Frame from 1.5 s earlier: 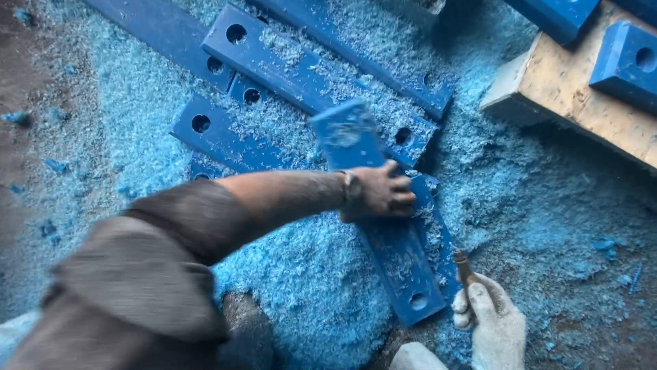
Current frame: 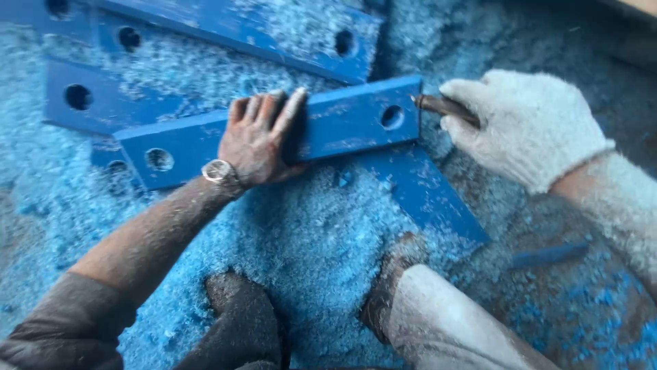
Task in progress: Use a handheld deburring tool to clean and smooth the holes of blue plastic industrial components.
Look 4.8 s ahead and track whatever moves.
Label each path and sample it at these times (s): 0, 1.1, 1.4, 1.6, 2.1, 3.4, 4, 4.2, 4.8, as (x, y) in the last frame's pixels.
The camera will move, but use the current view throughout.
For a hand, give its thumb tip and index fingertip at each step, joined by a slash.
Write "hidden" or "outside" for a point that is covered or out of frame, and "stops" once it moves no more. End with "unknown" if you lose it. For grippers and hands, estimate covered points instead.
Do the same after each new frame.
wooden-handled deburring tool: (446, 107) (391, 146) (366, 126) (384, 106) (419, 109) (397, 116) (407, 127) (396, 143) (356, 117)
blue plastic bar with two holes: (272, 134) (269, 136) (269, 135) (271, 134) (270, 127) (256, 138) stops
left hand: (302, 166)/(299, 88) (298, 166)/(294, 89) (296, 167)/(292, 91) (299, 169)/(295, 91) (300, 153)/(272, 73) (294, 173)/(285, 92) stops
right hand: (451, 113)/(456, 87) (392, 155)/(415, 154) (371, 131)/(393, 135) (384, 106)/(408, 107) (439, 122)/(444, 99) (405, 125)/(422, 109) (410, 131)/(434, 131) (398, 149)/(419, 147) (354, 120)/(373, 115)

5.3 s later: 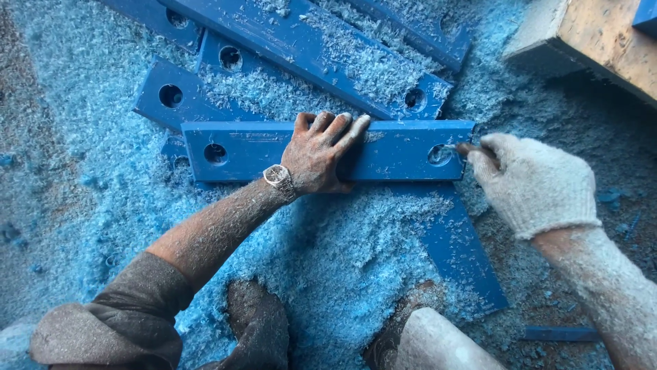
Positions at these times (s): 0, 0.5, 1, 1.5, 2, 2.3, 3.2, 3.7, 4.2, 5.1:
wooden-handled deburring tool: (473, 151) (460, 174) (453, 144) (429, 164) (441, 136) (473, 138) (578, 208) (610, 216) (584, 220) (571, 198)
blue plastic bar with two holes: (326, 151) (328, 152) (326, 153) (328, 152) (327, 152) (326, 151) (335, 213) outside outside outside
blue plastic bar with two holes: (313, 49) (313, 49) (313, 49) (313, 49) (313, 49) (313, 49) (313, 49) (313, 49) (313, 49) (353, 165)
left hand: (349, 190)/(367, 117) (350, 190)/(368, 117) (349, 192)/(368, 117) (350, 191)/(367, 117) (349, 193)/(367, 118) (350, 192)/(366, 116) (339, 217)/(362, 194) outside (406, 89)/(441, 36) (398, 173)/(390, 144)
right hand: (481, 154)/(493, 147) (463, 181)/(477, 174) (455, 146)/(472, 135) (433, 166)/(452, 165) (442, 135)/(467, 121) (482, 130)/(502, 126) (602, 208)/(580, 204) (639, 226)/(615, 217) (612, 228)/(593, 221) (595, 215)/(584, 196)

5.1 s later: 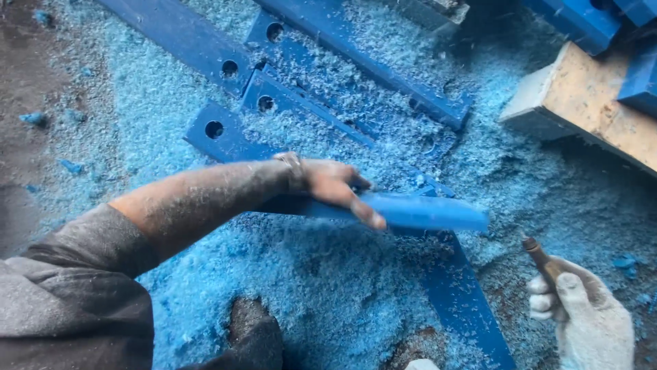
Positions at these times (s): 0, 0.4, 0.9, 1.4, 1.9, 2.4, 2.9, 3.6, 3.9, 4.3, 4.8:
wooden-handled deburring tool: (545, 264) (507, 257) (467, 233) (452, 262) (441, 225) (521, 254) (518, 265) (465, 250) (454, 234) (466, 250) (422, 250)
blue plastic bar with two holes: (344, 208) (345, 202) (342, 202) (341, 203) (340, 204) (347, 199) (328, 183) (331, 183) stops
left hand: (373, 221)/(376, 192) (371, 243)/(405, 185) (370, 246)/(400, 187) (368, 251)/(399, 185) (366, 252)/(400, 188) (372, 231)/(392, 161) (352, 245)/(385, 190) (370, 249)/(407, 181) (373, 247)/(406, 182) (374, 249)/(407, 184) (372, 241)/(407, 184)
right hand: (567, 285)/(557, 264) (510, 273)/(512, 248) (470, 242)/(486, 232) (450, 270)/(470, 272) (444, 227)/(459, 225) (547, 268)/(548, 254) (538, 277)/(542, 261) (465, 265)/(476, 241) (459, 243)/(475, 236) (468, 256)/(484, 259) (421, 277)/(430, 258)

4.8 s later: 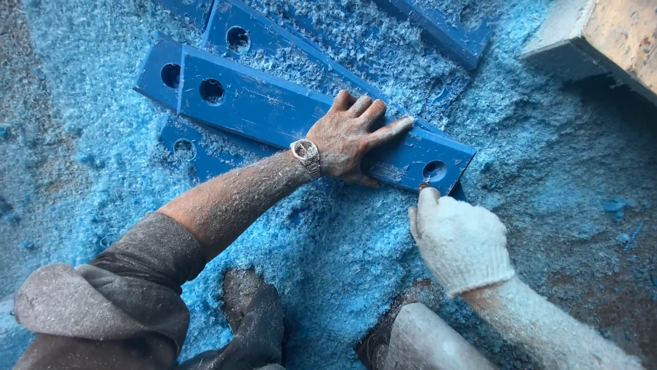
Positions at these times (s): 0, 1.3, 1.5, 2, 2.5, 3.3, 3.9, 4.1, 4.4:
wooden-handled deburring tool: (425, 189) (534, 199) (539, 186) (539, 200) (530, 196) (555, 211) (603, 198) (555, 171) (492, 162)
blue plastic bar with two holes: (322, 124) (337, 159) (296, 184) outside outside hidden hidden hidden hidden
blue plastic bar with two holes: (456, 193) (456, 193) (456, 193) (456, 193) (456, 193) (474, 211) (361, 95) (355, 78) (321, 96)
left hand: (368, 181)/(411, 115) (321, 172)/(346, 140) (318, 163)/(322, 171) outside outside (460, 219)/(470, 200) (337, 100)/(339, 78) (303, 85)/(307, 73) (324, 143)/(340, 66)
right hand: (423, 217)/(433, 197) (563, 203)/(550, 195) (566, 193)/(553, 189) (559, 204)/(550, 197) (548, 210)/(541, 197) (561, 239)/(569, 216) (613, 229)/(614, 202) (569, 203)/(571, 180) (504, 183)/(509, 153)

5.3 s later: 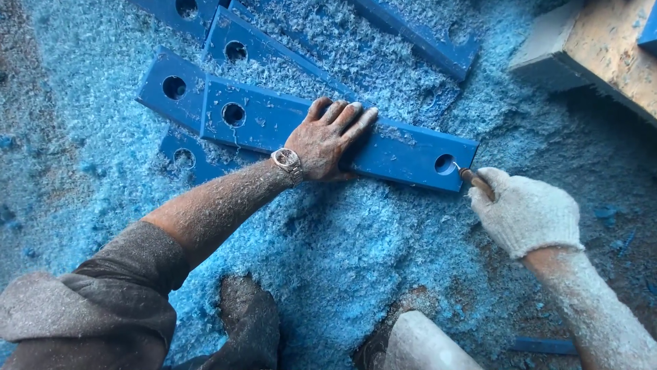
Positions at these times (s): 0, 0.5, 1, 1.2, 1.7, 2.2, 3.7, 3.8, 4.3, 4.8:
wooden-handled deburring tool: (477, 183) (443, 160) (479, 175) (526, 184) (519, 178) (494, 175) (471, 144) (476, 151) (440, 181) (459, 141)
blue plastic bar with two holes: (338, 135) (335, 137) (340, 138) (358, 126) (313, 61) (331, 96) (325, 137) stops
left hand: (349, 180)/(374, 110) (347, 180)/(376, 114) (351, 178)/(376, 110) (379, 157)/(363, 84) (364, 145)/(345, 117) (354, 148)/(393, 73) (355, 181)/(388, 109) stops
right hand: (477, 187)/(489, 177) (441, 165)/(459, 163) (493, 172)/(501, 167) (546, 195)/(548, 179) (535, 194)/(540, 175) (499, 188)/(508, 163) (477, 147)/(493, 137) (483, 152)/(498, 147) (440, 184)/(454, 178) (462, 138)/(473, 127)

